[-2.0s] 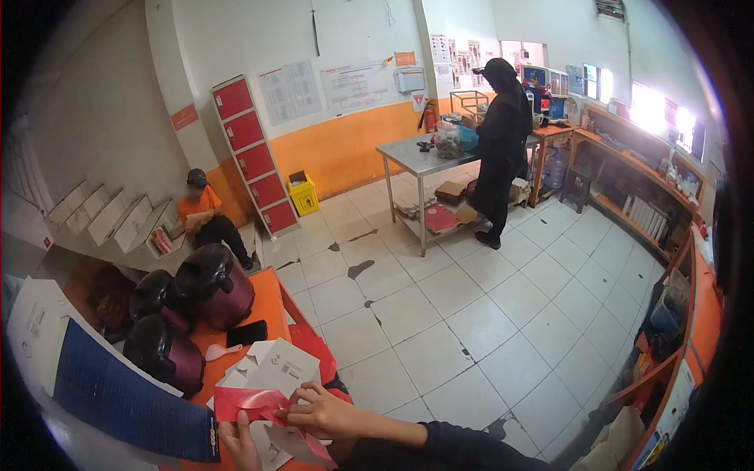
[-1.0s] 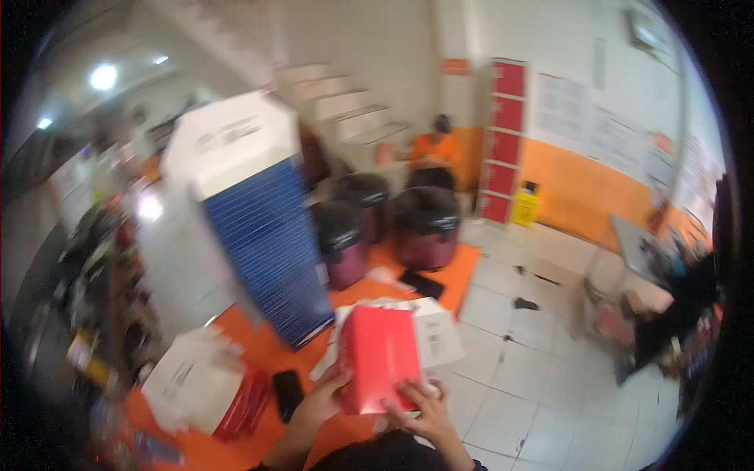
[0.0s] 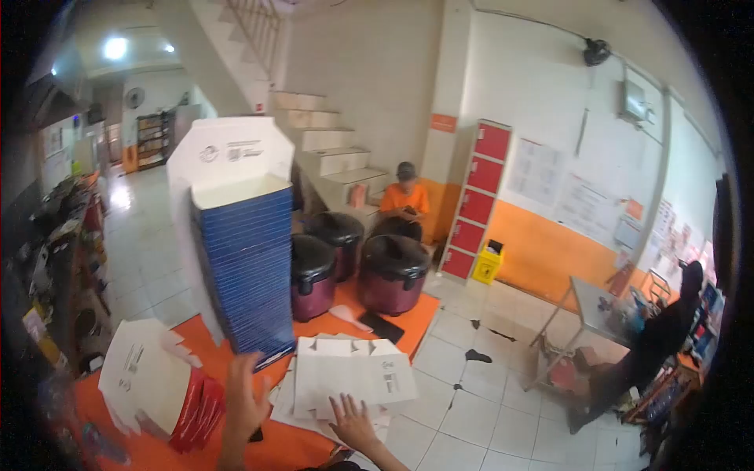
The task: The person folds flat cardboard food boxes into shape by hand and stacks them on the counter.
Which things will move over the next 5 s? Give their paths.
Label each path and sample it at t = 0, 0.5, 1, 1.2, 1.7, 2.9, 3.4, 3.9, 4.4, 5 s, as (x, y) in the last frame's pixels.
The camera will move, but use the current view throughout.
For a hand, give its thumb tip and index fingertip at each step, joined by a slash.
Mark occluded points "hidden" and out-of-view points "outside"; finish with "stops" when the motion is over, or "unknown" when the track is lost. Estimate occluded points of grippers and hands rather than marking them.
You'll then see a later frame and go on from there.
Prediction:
red and white cardboard food box: (351, 377) (352, 376) (340, 371) (395, 400) (411, 403) (376, 397) (407, 393) (397, 385) (372, 370) (325, 372)
left hand: (270, 382)/(256, 358) (315, 421)/(316, 398) (331, 405)/(313, 361) (356, 452)/(375, 430) (379, 409)/(377, 404) (359, 406)/(357, 403) (390, 420)/(387, 417) (392, 408)/(386, 402) (343, 380)/(365, 377) (367, 404)/(374, 398)
right hand: (331, 421)/(332, 404) (332, 423)/(332, 408) (368, 408)/(365, 407) (387, 434)/(385, 430) (413, 422)/(408, 415) (418, 454)/(420, 435) (438, 420)/(444, 415) (414, 420)/(421, 407) (393, 413)/(418, 382) (393, 416)/(393, 403)

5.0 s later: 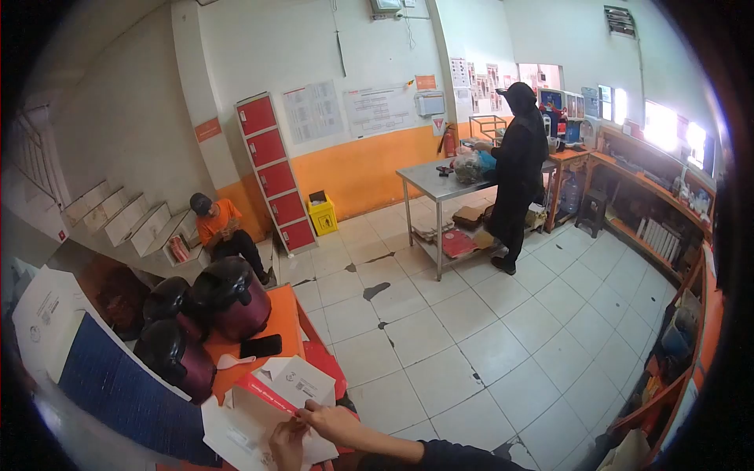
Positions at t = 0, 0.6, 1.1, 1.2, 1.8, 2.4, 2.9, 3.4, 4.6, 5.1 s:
red and white cardboard food box: (253, 422) (269, 441) (254, 413) (259, 412) (275, 423) (272, 401) (243, 411) hidden hidden hidden
red and white cardboard food box: (295, 386) (295, 386) (295, 386) (295, 386) (295, 386) (295, 386) (295, 386) (295, 386) (265, 385) (301, 343)
left hand: (293, 424)/(294, 414) (294, 430)/(290, 422) (262, 424)/(261, 415) (255, 425)/(253, 414) (262, 419)/(265, 425) (281, 422)/(288, 421) (247, 445)/(232, 423) outside (275, 447)/(264, 437) (267, 436)/(254, 422)
right hand: (310, 422)/(299, 411) (285, 434)/(276, 410) (288, 429)/(264, 411) (298, 413)/(285, 390) (305, 428)/(294, 417) (302, 423)/(299, 389) (305, 444)/(285, 428) (287, 438)/(265, 420) (281, 423)/(279, 417) (342, 355)/(338, 347)

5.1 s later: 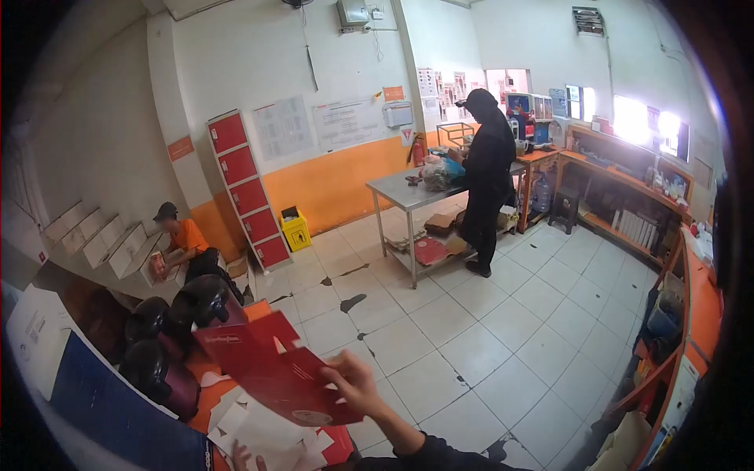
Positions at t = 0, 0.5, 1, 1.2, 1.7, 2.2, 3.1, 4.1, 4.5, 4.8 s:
red and white cardboard food box: (277, 371) (310, 383) (295, 401) (300, 403) (306, 406) (287, 396) (257, 396) (221, 439) (232, 432) (240, 446)
left hand: (257, 459)/(243, 446) (299, 435)/(291, 424) (259, 440)/(249, 435) (271, 443)/(268, 436) (278, 439)/(272, 433) (284, 438)/(280, 435) (265, 432)/(263, 431) (277, 447)/(280, 439) (276, 447)/(275, 441) (261, 437)/(263, 430)
right hand: (322, 376)/(317, 368) (315, 429)/(306, 426) (298, 426)/(289, 423) (295, 431)/(283, 428) (314, 426)/(302, 420) (314, 403)/(308, 397) (295, 433)/(280, 416) (289, 452)/(288, 444) (284, 442)/(268, 429) (268, 447)/(251, 426)

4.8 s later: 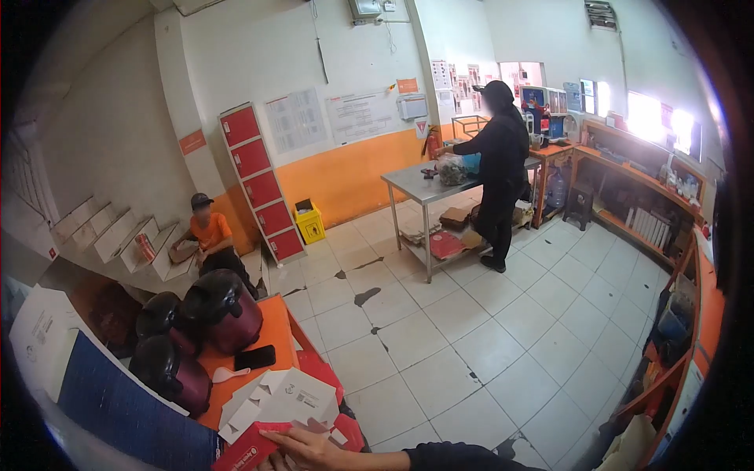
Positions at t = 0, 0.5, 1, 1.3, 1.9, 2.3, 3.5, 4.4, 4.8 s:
red and white cardboard food box: (253, 450) (237, 442) (239, 433) (221, 426) (206, 422) (161, 429) hidden hidden hidden
red and white cardboard food box: (283, 403) (283, 403) (283, 403) (283, 403) (283, 403) (283, 403) (277, 420) (252, 373) (324, 380)
left hand: (275, 439)/(277, 432) (258, 453)/(254, 446) (223, 455)/(230, 454) (231, 443)/(242, 442) (261, 433)/(263, 433) outside/(242, 451) outside (280, 462)/(230, 454) (305, 454)/(305, 449)
right hand: (282, 452)/(265, 431) (283, 458)/(261, 440) (285, 426)/(271, 406) (278, 419)/(279, 405) (290, 434)/(281, 428) (287, 458)/(268, 436) (304, 467)/(292, 461) (290, 393)/(285, 389) (320, 429)/(318, 424)

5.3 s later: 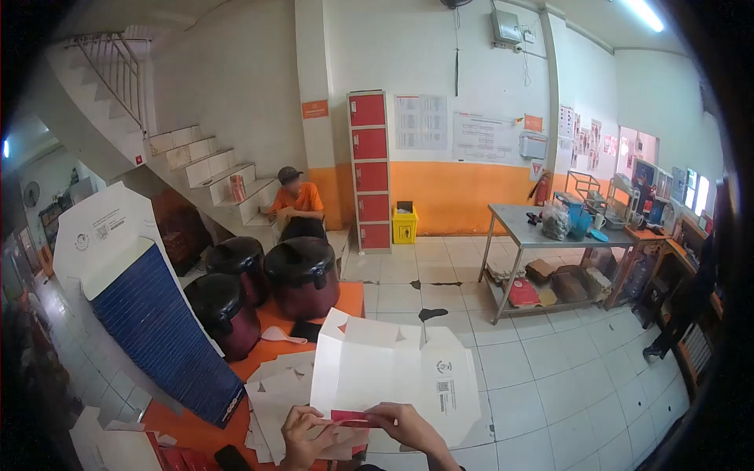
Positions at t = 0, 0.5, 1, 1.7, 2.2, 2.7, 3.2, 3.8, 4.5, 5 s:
red and white cardboard food box: (389, 377) (393, 393) (357, 387) (363, 365) (353, 356) (302, 370) (300, 383) (308, 413) (299, 406) (298, 408)
left hand: (342, 432)/(332, 424) (346, 431)/(352, 417) (320, 417)/(319, 416) (342, 416)/(337, 408) (320, 407)/(326, 405) (315, 410)/(320, 406) (315, 413)/(318, 408) (313, 421)/(315, 415) (293, 419)/(298, 417) unknown
right hand: (372, 420)/(365, 415) (369, 424)/(362, 421) (394, 418)/(392, 399) (386, 407)/(380, 384) (354, 428)/(352, 395) (349, 408)/(356, 383) (336, 424)/(336, 417) (336, 428)/(335, 405) (326, 452)/(310, 431) unknown

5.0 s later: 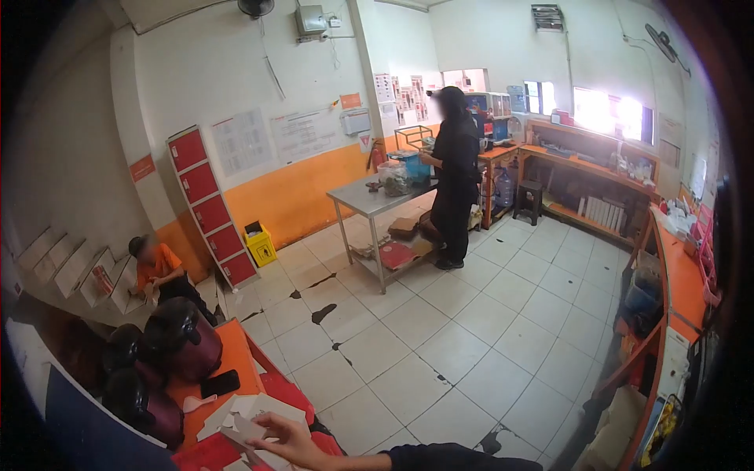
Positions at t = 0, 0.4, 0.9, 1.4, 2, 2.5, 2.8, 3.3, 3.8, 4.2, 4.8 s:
red and white cardboard food box: (219, 454) (213, 455) (213, 448) (220, 422) (188, 450) hidden hidden hidden hidden hidden hidden
red and white cardboard food box: (265, 410) (265, 410) (265, 410) (265, 410) (265, 410) (265, 410) (265, 410) (265, 410) (248, 452) (246, 452) (253, 426)

